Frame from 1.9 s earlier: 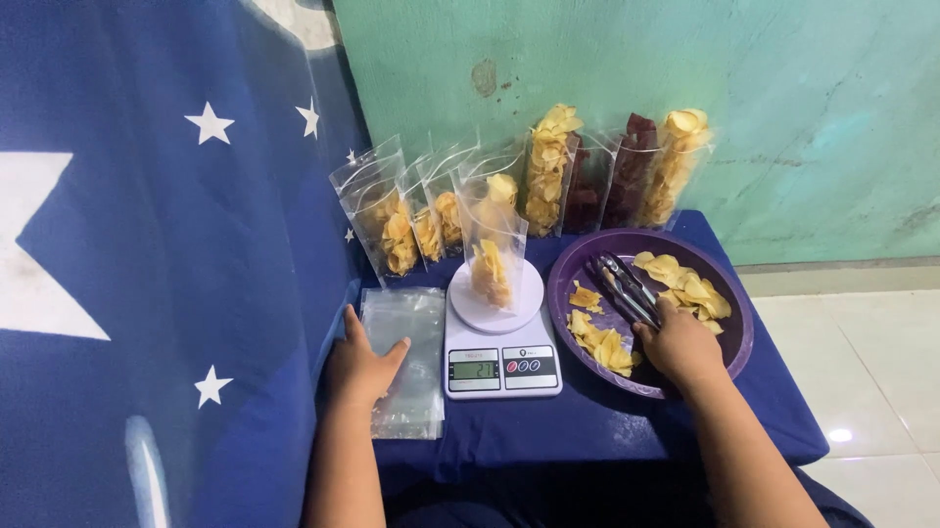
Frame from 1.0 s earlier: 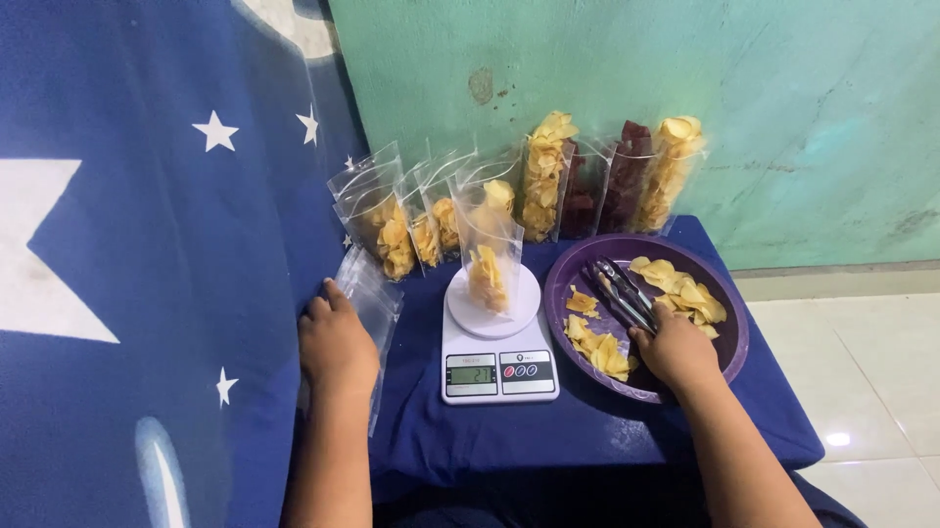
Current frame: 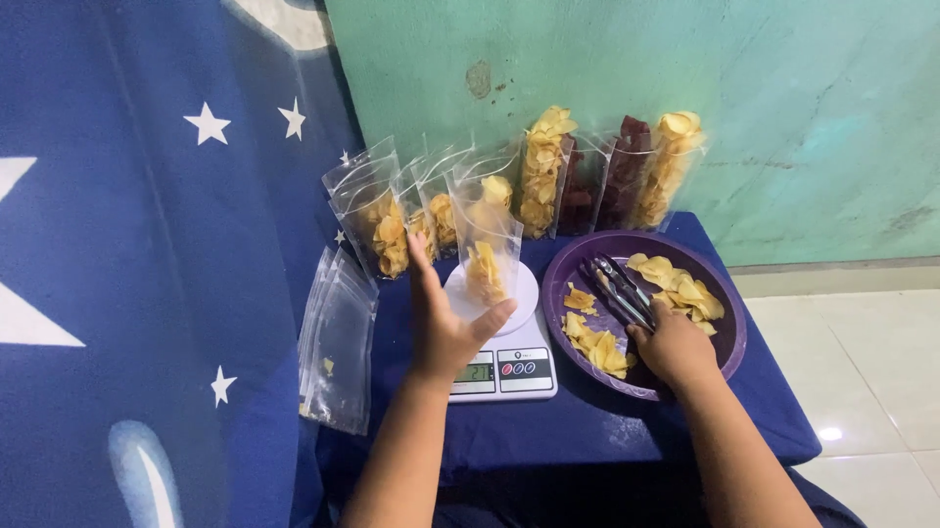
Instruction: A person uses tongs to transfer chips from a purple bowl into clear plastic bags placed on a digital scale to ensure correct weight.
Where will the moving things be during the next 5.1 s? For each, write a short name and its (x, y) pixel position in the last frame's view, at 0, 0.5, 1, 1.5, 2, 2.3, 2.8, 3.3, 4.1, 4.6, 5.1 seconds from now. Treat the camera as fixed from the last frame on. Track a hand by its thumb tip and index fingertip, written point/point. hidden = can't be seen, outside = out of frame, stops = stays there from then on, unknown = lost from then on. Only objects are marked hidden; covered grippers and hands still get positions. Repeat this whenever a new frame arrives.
clear pouch of yellow chips: (489, 257) (487, 255) (454, 247) (477, 266) (478, 263) (478, 263) (477, 261) (475, 255) (500, 266) stops
metal tongs: (623, 296) (620, 298) (621, 299) (626, 300) (627, 295) (629, 296) (629, 296) (626, 297) (665, 304) (628, 321) (641, 322)
left hand: (516, 305)/(412, 235) (529, 290)/(426, 213) (500, 284)/(422, 220) (478, 309)/(427, 234) (479, 301)/(426, 235) (487, 308)/(428, 235) (527, 324)/(447, 237) (491, 288)/(432, 232) (488, 295)/(463, 241) stops
right hand: (634, 332)/(654, 310) (630, 333)/(650, 313) (632, 335)/(653, 313) (636, 337)/(658, 312) (639, 334)/(659, 310) (639, 333)/(661, 310) (639, 333)/(661, 309) (636, 332)/(658, 309) (697, 325)/(706, 323) (662, 336)/(668, 348) (684, 342)/(684, 357)

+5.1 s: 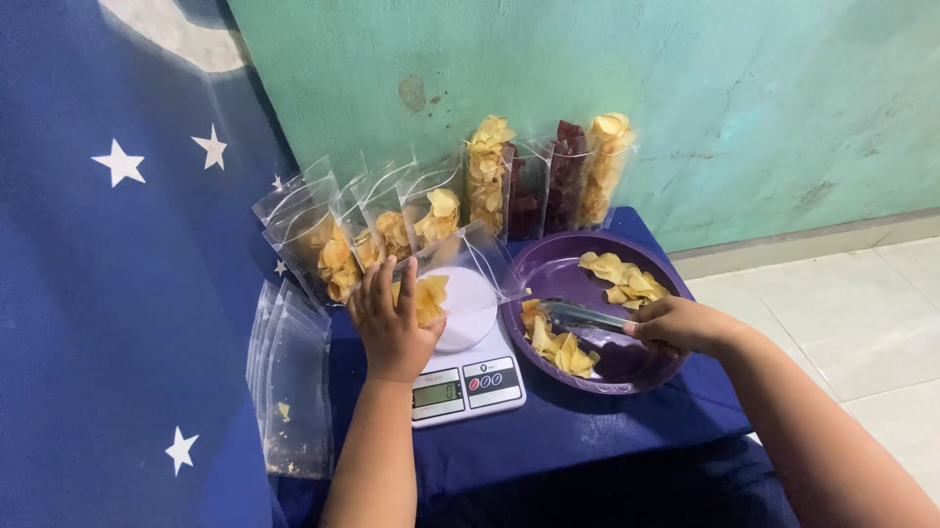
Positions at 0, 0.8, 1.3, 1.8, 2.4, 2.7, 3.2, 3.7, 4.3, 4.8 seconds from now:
clear pouch of yellow chips: (451, 280) (453, 280) (454, 276) (411, 269) (418, 270) (429, 269) (432, 269) (434, 267) (437, 268) (445, 271)
metal tongs: (592, 318) (593, 267) (582, 272) (652, 338) (590, 340) (631, 333) (593, 345) (618, 315) (610, 320) (628, 261)
orange-brown chip: (530, 312) (524, 251) (477, 283) hidden hidden hidden hidden hidden hidden hidden
large yellow chip: hidden hidden hidden hidden (538, 317) (541, 320) (541, 320) (541, 320) (540, 318) (550, 225)
left hand: (442, 314)/(414, 259) (448, 313)/(418, 261) (457, 316)/(410, 259) (451, 301)/(370, 263) (467, 313)/(384, 259) (455, 305)/(379, 264) (458, 309)/(382, 265) (462, 311)/(388, 262) (464, 313)/(389, 259) (458, 317)/(402, 258)
right hand: (633, 333)/(634, 347) (637, 298)/(632, 281) (613, 308)/(621, 278) (697, 338)/(713, 337) (626, 344)/(640, 348) (673, 334)/(681, 345) (628, 348)/(641, 354) (659, 331)/(667, 318) (646, 339)/(647, 319) (652, 298)/(663, 270)

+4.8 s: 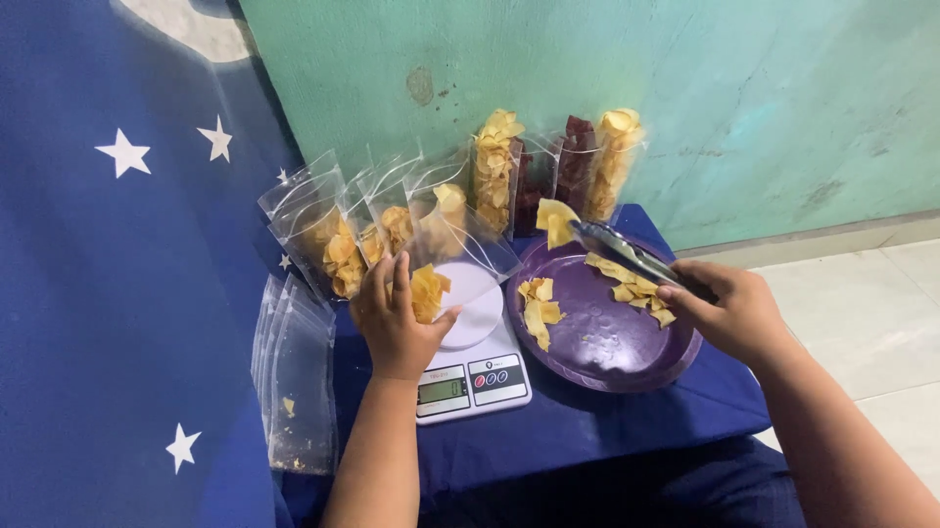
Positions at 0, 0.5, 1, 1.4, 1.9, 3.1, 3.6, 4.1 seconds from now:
metal tongs: (634, 260) (604, 268) (601, 264) (589, 269) (580, 267) (586, 294) stops
large yellow chip: (557, 221) (521, 232) (523, 224) (512, 224) (465, 275) hidden hidden hidden
left hand: (462, 313)/(407, 253) (464, 315)/(417, 256) (465, 313)/(420, 256) (464, 313)/(417, 258) (472, 309)/(413, 256) (363, 293)/(331, 269) (373, 295)/(342, 267) (470, 325)/(383, 259)
right hand: (658, 297)/(670, 269) (629, 302)/(642, 270) (624, 301)/(641, 270) (608, 309)/(624, 279) (599, 313)/(617, 278) (600, 322)/(624, 319) stops

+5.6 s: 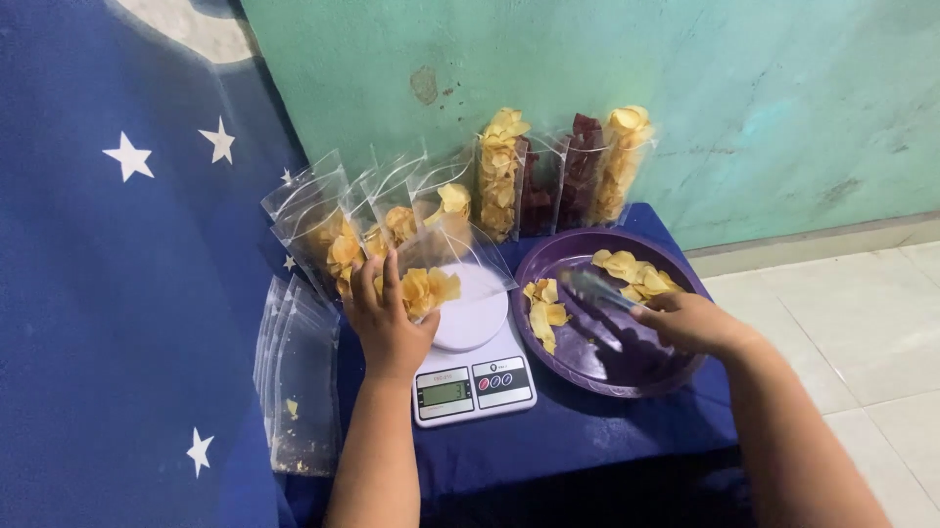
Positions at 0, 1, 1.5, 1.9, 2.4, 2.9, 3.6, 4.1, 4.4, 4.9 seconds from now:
clear pouch of yellow chips: (445, 274) (456, 270) (459, 271) (473, 279) (472, 279) (449, 268) stops
metal tongs: (609, 295) (595, 305) (615, 278) (600, 269) (589, 273) (606, 238) (599, 329) (625, 307) (617, 321) (613, 321)
curled yellow chip: (540, 290) (542, 290) (564, 256) (541, 247) (520, 280) hidden hidden hidden hidden hidden
left hand: (430, 310)/(394, 252) (442, 316)/(406, 252) (445, 317)/(414, 253) (454, 321)/(426, 261) (465, 321)/(425, 260) (467, 315)/(405, 256) (463, 311)/(393, 255) stops
right hand: (636, 316)/(649, 317) (623, 318)/(626, 326) (660, 302)/(650, 301) (648, 297)/(632, 291) (626, 307)/(630, 276) (642, 285)/(647, 255) (640, 345)/(641, 328) (662, 327)/(671, 314) (661, 334)/(668, 335) (649, 338)/(655, 327)

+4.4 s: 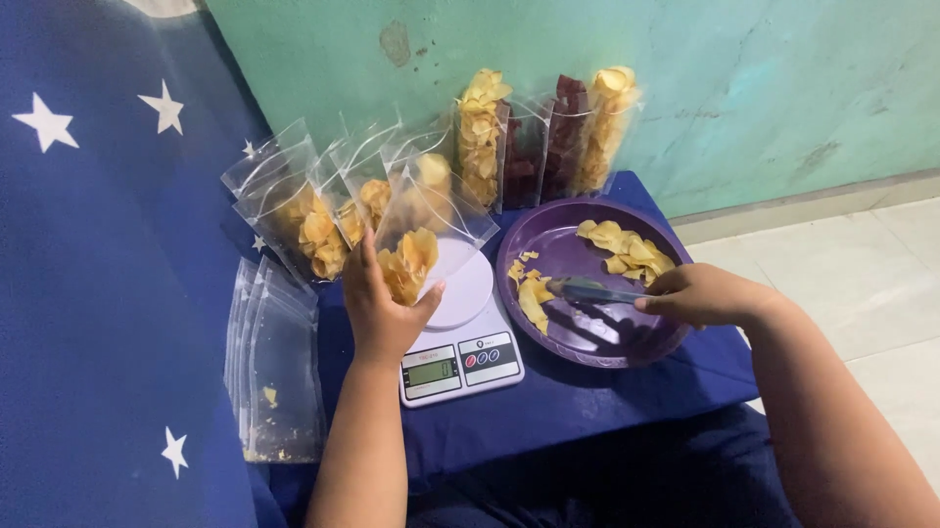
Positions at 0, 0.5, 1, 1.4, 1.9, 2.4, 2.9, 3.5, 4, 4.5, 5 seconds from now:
clear pouch of yellow chips: (423, 242) (427, 244) (429, 246) (428, 246) (430, 242) (345, 238) (399, 243) (405, 242) (412, 240) stops
metal tongs: (602, 293) (599, 293) (609, 263) (587, 226) (550, 227) (609, 284) (581, 296) (576, 290) (584, 271) (608, 282) (584, 285)
pale yellow chip: (540, 289) (540, 286) (544, 246) (507, 196) (459, 247) hidden hidden hidden hidden hidden hidden
left hand: (444, 282)/(368, 228) (446, 286)/(374, 228) (440, 284)/(375, 233) (435, 286)/(376, 232) (438, 283)/(372, 233) (407, 276)/(321, 241) (436, 279)/(348, 235) (437, 278)/(353, 234) stops
right hand: (646, 305)/(653, 306) (634, 309)/(640, 298) (640, 289)/(650, 275) (622, 268)/(628, 238) (580, 272)/(593, 237) (637, 299)/(661, 300) (608, 304)/(621, 311) (614, 308)/(617, 301) (617, 295)/(621, 290) (634, 298)/(656, 300) (609, 295)/(634, 312)

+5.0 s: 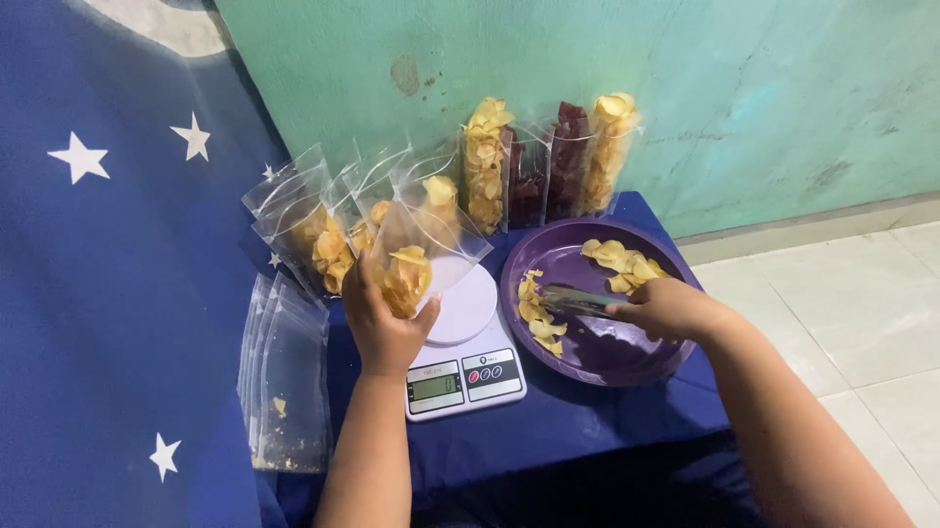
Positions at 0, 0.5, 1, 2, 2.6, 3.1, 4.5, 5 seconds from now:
clear pouch of yellow chips: (421, 257) (422, 256) (433, 260) (369, 263) (429, 268) (427, 268) (393, 263) (394, 263)
metal tongs: (587, 302) (581, 299) (603, 271) (586, 266) (580, 282) (582, 282) (616, 304) (593, 330)
small round yellow chip: (529, 290) (530, 280) (542, 239) hidden hidden hidden hidden hidden
left hand: (436, 294)/(366, 250) (437, 293)/(366, 247) (438, 298)/(375, 248) (447, 291)/(364, 255) (455, 311)/(365, 251) (389, 284)/(344, 254) (439, 299)/(358, 255) (445, 295)/(357, 251)
right hand: (613, 312)/(638, 330) (613, 320)/(624, 310) (647, 302)/(652, 288) (606, 302)/(621, 283) (592, 310)/(610, 295) (595, 311)/(613, 296) (663, 321)/(654, 281) (649, 340)/(624, 316)

